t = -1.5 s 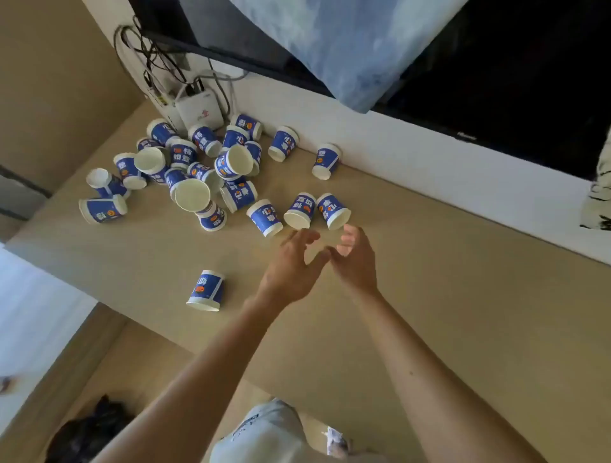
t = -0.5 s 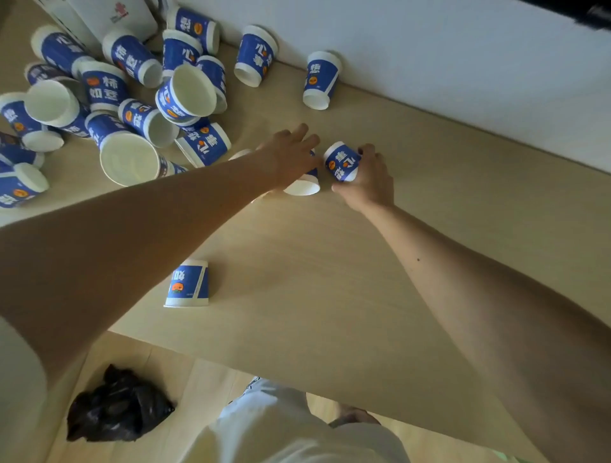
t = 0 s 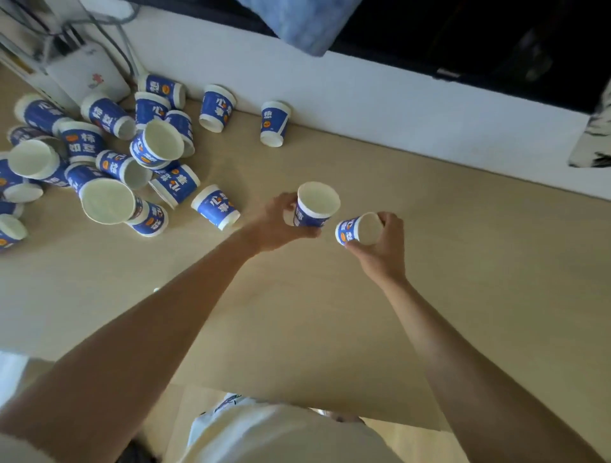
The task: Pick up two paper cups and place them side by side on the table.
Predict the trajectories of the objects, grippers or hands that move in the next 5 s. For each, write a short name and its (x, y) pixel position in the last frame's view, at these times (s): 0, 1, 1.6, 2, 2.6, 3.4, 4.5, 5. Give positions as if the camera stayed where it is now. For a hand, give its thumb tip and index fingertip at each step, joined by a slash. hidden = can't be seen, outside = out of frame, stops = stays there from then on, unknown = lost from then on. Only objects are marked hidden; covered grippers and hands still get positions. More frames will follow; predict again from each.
blue and white paper cup: (359, 230) (553, 283) (591, 223) (578, 196) (568, 188) (564, 191) stops
blue and white paper cup: (314, 206) (597, 281) outside outside outside outside outside outside
left hand: (318, 232)/(313, 204) (580, 304)/(571, 275) outside outside outside outside outside/(595, 252) (606, 268)/(586, 248)
right hand: (348, 240)/(372, 218) (539, 289)/(565, 271) (582, 231)/(606, 221) (572, 204)/(597, 195) (567, 195)/(589, 186) outside (595, 202)/outside (599, 231)/outside

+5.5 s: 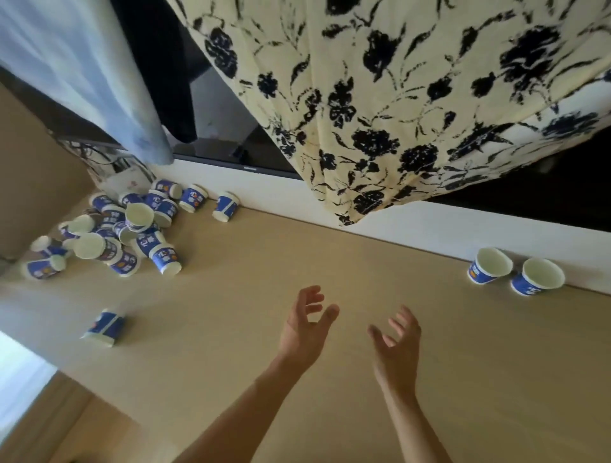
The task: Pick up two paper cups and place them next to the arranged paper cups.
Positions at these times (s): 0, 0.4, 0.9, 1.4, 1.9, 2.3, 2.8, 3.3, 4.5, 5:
blue and white paper cup: (166, 260) (166, 260) (166, 260) (165, 258) (176, 264) (227, 276) (352, 305) (512, 338) (592, 288) (594, 289)
blue and white paper cup: (105, 328) (105, 328) (105, 328) (118, 321) (122, 308) (166, 284) (291, 299) (439, 330) (528, 333) (548, 322)
left hand: (334, 304)/(321, 288) (226, 285)/(216, 272) (113, 302)/(101, 293) (117, 320)/(102, 315) (119, 304)/(110, 292) (153, 291)/(165, 291) (293, 328)/(296, 297) (446, 368)/(443, 321) (530, 372)/(543, 331) (548, 352)/(542, 310)
right hand: (370, 328)/(399, 308) (260, 297)/(290, 274) (164, 291)/(182, 268) (147, 268)/(173, 249) (159, 272)/(182, 252) (213, 288)/(229, 268) (334, 313)/(361, 297) (486, 340)/(527, 334) (568, 294)/(605, 286) (580, 336)/(578, 307)

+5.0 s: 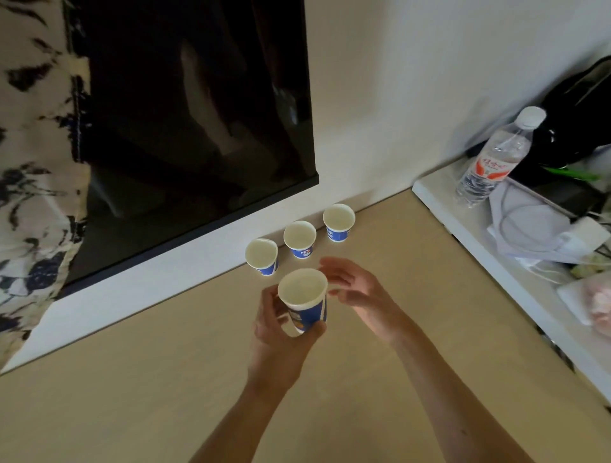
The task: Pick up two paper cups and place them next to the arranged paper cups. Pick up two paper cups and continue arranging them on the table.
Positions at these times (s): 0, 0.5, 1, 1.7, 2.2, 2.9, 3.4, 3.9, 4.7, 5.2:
blue and white paper cup: (305, 300) (369, 256) (374, 211) stops
left hand: (320, 327)/(294, 293) (347, 320)/(316, 274) (318, 346)/(299, 314) (306, 329)/(285, 301) (167, 418)/(138, 393) outside outside outside outside outside
right hand: (330, 293)/(322, 262) (364, 270)/(375, 242) (361, 223)/(380, 206) (374, 246)/(396, 228) (231, 350)/(238, 323) outside outside outside outside outside

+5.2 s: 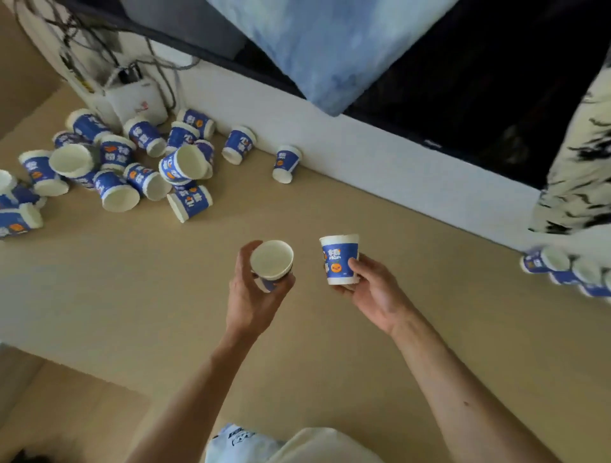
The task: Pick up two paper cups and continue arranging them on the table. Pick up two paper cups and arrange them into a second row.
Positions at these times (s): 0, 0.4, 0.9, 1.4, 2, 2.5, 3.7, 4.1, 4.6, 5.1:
blue and white paper cup: (341, 260) (493, 316) outside outside outside stops
blue and white paper cup: (272, 264) (444, 303) outside outside outside (590, 342) (545, 283) stops
left hand: (292, 275)/(269, 248) (462, 324)/(452, 286) outside outside outside (603, 363)/(596, 329) (556, 329)/(533, 298) (559, 329)/(536, 298) (516, 345)/(492, 315) (394, 347)/(372, 317)
right hand: (344, 260)/(333, 256) (485, 331)/(488, 312) outside outside outside outside (537, 292)/(552, 284) (537, 311)/(559, 299) (506, 343)/(530, 325) (399, 351)/(424, 323)

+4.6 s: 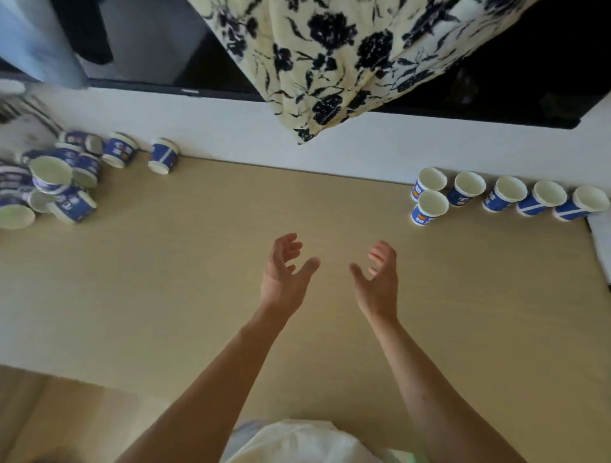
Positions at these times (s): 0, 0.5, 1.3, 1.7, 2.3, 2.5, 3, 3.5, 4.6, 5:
blue and white paper cup: (73, 204) (73, 204) (73, 204) (73, 204) (82, 228) (94, 238) (182, 254) (295, 300) (477, 230) (466, 215)
blue and white paper cup: (51, 176) (51, 176) (51, 176) (52, 173) outside outside (79, 239) (204, 285) (453, 254) (453, 256)
left hand: (316, 258)/(297, 236) (145, 271)/(133, 251) (31, 207)/(12, 194) (61, 189)/(41, 155) (0, 189)/outside (15, 211)/outside (106, 249)/(86, 228) (228, 306)/(201, 270) (464, 275)/(442, 242) (464, 277)/(438, 244)
right hand: (351, 266)/(377, 244) (195, 283)/(225, 255) (97, 237)/(114, 214) (66, 225)/(63, 199) (85, 231)/(72, 216) (92, 247)/(91, 225) (163, 264)/(184, 241) (273, 309)/(305, 287) (465, 238)/(488, 226) (457, 224)/(478, 211)

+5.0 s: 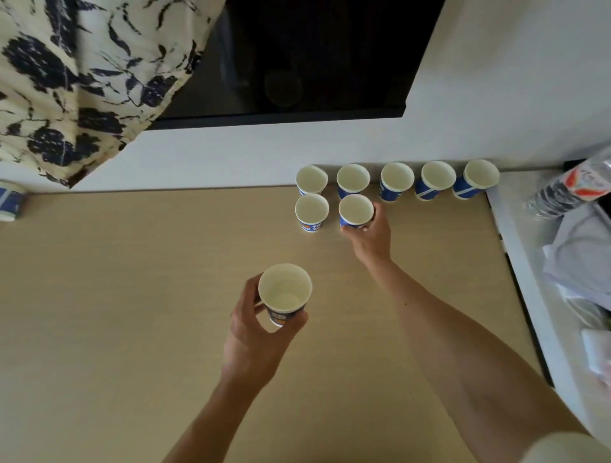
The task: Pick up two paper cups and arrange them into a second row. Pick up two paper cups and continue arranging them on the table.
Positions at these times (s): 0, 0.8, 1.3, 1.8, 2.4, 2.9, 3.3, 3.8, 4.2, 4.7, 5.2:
blue and white paper cup: (284, 294) (331, 265) (391, 239) (399, 211) (400, 211) (400, 211) hidden hidden hidden hidden hidden
left hand: (307, 314)/(278, 277) (341, 291)/(320, 250) (371, 296)/(337, 238) (345, 298)/(322, 259) (300, 302)/(274, 270) (92, 406)/(78, 379) outside outside outside outside outside
right hand: (342, 227)/(363, 209) (335, 304)/(337, 255) (375, 262)/(391, 235) (381, 225)/(403, 209) (374, 269)/(403, 256) (198, 325)/(225, 291) outside outside outside outside outside

